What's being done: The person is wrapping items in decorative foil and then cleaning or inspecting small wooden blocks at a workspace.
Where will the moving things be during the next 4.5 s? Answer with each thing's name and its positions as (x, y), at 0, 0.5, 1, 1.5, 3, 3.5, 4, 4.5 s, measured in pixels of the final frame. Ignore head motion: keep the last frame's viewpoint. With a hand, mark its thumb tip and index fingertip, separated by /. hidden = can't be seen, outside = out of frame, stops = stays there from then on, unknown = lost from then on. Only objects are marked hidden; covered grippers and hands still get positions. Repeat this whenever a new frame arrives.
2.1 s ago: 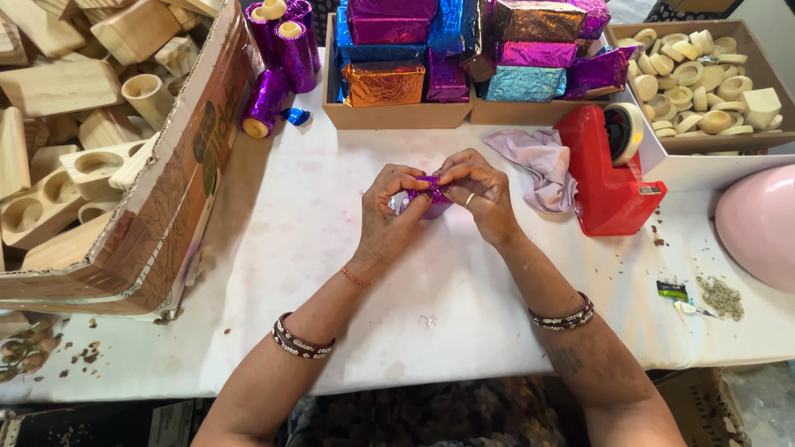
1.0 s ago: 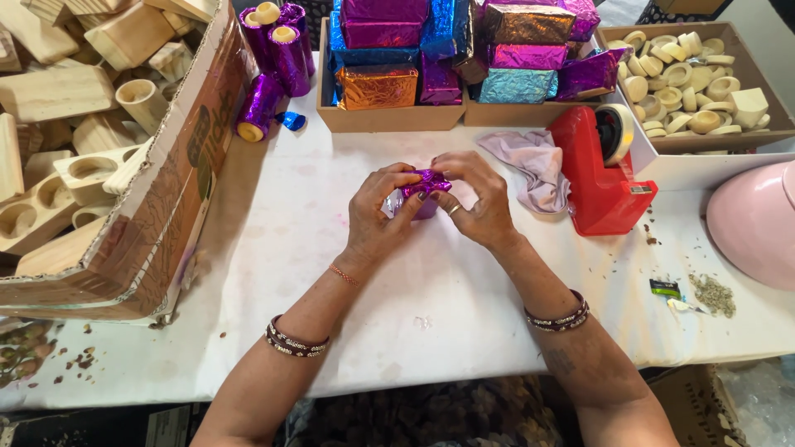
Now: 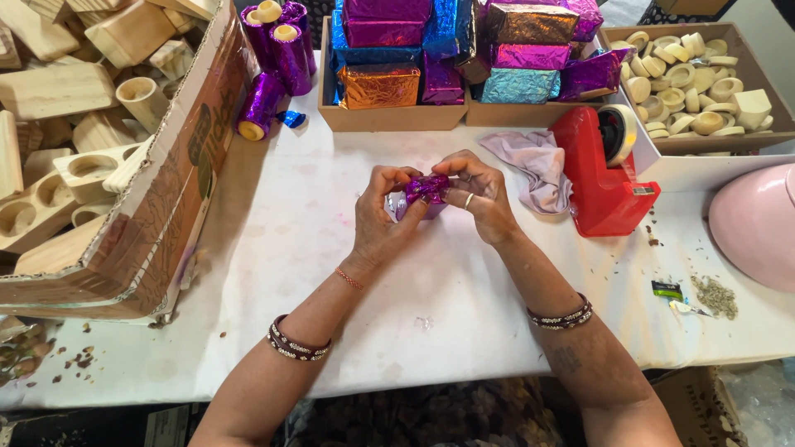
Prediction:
left hand: (424, 199)/(406, 181) (417, 198)/(419, 188) (415, 192)/(416, 185) (422, 193)/(416, 181) (416, 189)/(404, 161) (416, 193)/(412, 178) stops
right hand: (448, 195)/(442, 170) (444, 197)/(441, 190) (435, 199)/(429, 169) (437, 193)/(431, 180) (433, 189)/(424, 173) (438, 186)/(430, 168) (402, 365)/(403, 363) unknown

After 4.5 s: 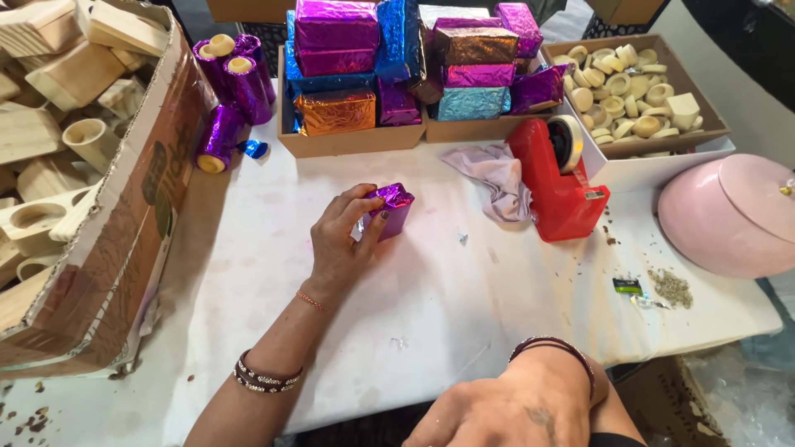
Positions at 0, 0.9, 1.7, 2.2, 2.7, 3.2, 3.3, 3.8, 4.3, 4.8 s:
left hand: (381, 212)/(378, 199) (381, 211)/(377, 199) (379, 211)/(376, 199) (380, 209)/(376, 197) (380, 210)/(377, 196) (382, 210)/(380, 197) (384, 210)/(380, 199) (387, 210)/(383, 197) (388, 210)/(383, 194) (391, 216)/(384, 182)

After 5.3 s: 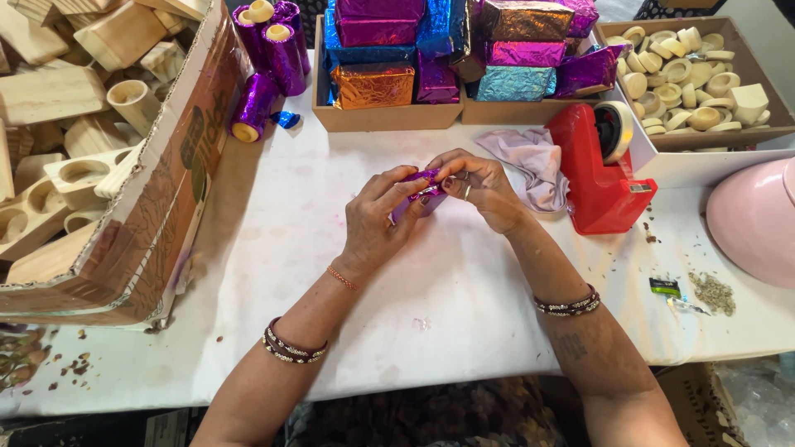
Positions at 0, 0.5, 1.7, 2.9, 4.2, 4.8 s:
right hand: (446, 188)/(441, 182) (457, 180)/(455, 181) (439, 189)/(432, 169) (443, 192)/(440, 187) (441, 197)/(439, 190) (471, 156)/(466, 154)

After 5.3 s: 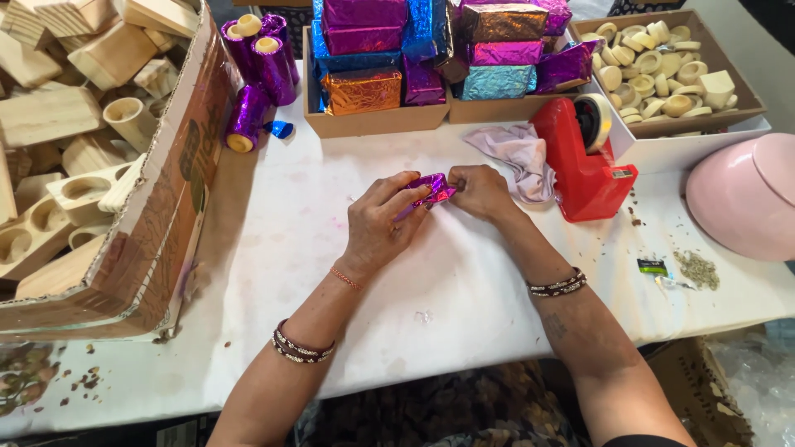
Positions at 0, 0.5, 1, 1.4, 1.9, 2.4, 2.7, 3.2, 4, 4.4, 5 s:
right hand: (441, 197)/(454, 190) (471, 171)/(470, 168) (627, 160)/(631, 164) (612, 158)/(613, 164) (628, 156)/(630, 161) (627, 174)/(625, 181) (626, 178)/(625, 184) (624, 177)/(624, 183) (528, 204)/(523, 199) (452, 196)/(450, 195) (445, 192)/(457, 189)

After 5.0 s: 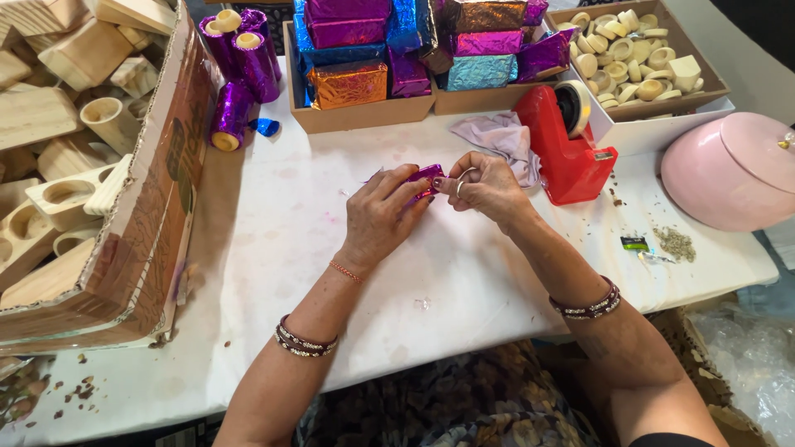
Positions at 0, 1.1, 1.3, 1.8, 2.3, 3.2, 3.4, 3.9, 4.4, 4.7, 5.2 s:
purple foil-wrapped block: (421, 186) (418, 176) (420, 177) (416, 176) (408, 173) (411, 174) (431, 158) (430, 158) (404, 159) (393, 157) (414, 166)
left hand: (426, 197)/(422, 181) (416, 184)/(413, 167) (417, 184)/(414, 165) (427, 189)/(410, 153) (413, 192)/(388, 149) (369, 158)/(367, 149) (380, 163)/(376, 151) (434, 211)/(399, 145) (408, 189)/(383, 152) (373, 168)/(386, 161) (373, 164)/(407, 170)
right hand: (440, 182)/(451, 178) (451, 158)/(440, 169) (458, 149)/(440, 151) (455, 155)/(434, 151) (449, 154)/(431, 153) (423, 191)/(422, 154) (439, 161)/(440, 148) (451, 150)/(439, 151) (442, 156)/(427, 155) (443, 155)/(429, 152) (445, 150)/(433, 151)

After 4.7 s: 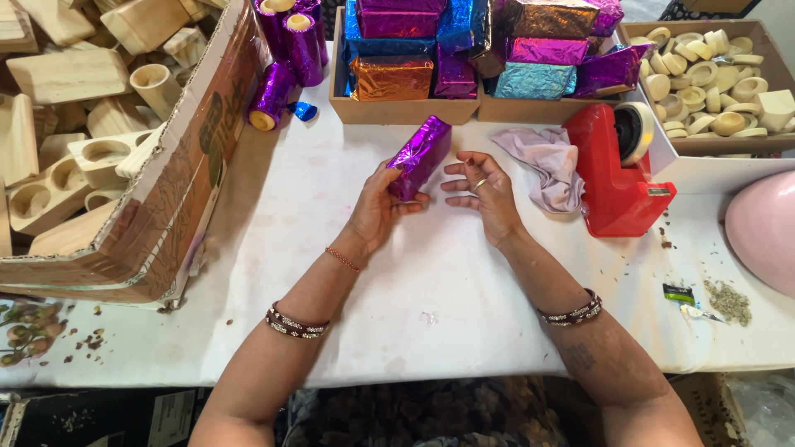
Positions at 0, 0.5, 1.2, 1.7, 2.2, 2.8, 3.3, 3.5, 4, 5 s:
purple foil-wrapped block: (419, 158) (438, 171) (435, 171) (435, 164) (433, 166) (422, 163) (300, 126) (297, 129) (296, 136) (308, 118)
left hand: (395, 167)/(411, 161) (394, 163)/(431, 173) (382, 156)/(432, 178) (380, 151)/(409, 148) (387, 156)/(405, 152) (396, 165)/(391, 147) (287, 136)/(277, 143) (290, 136)/(273, 140) (299, 142)/(268, 141) (322, 141)/(286, 129)

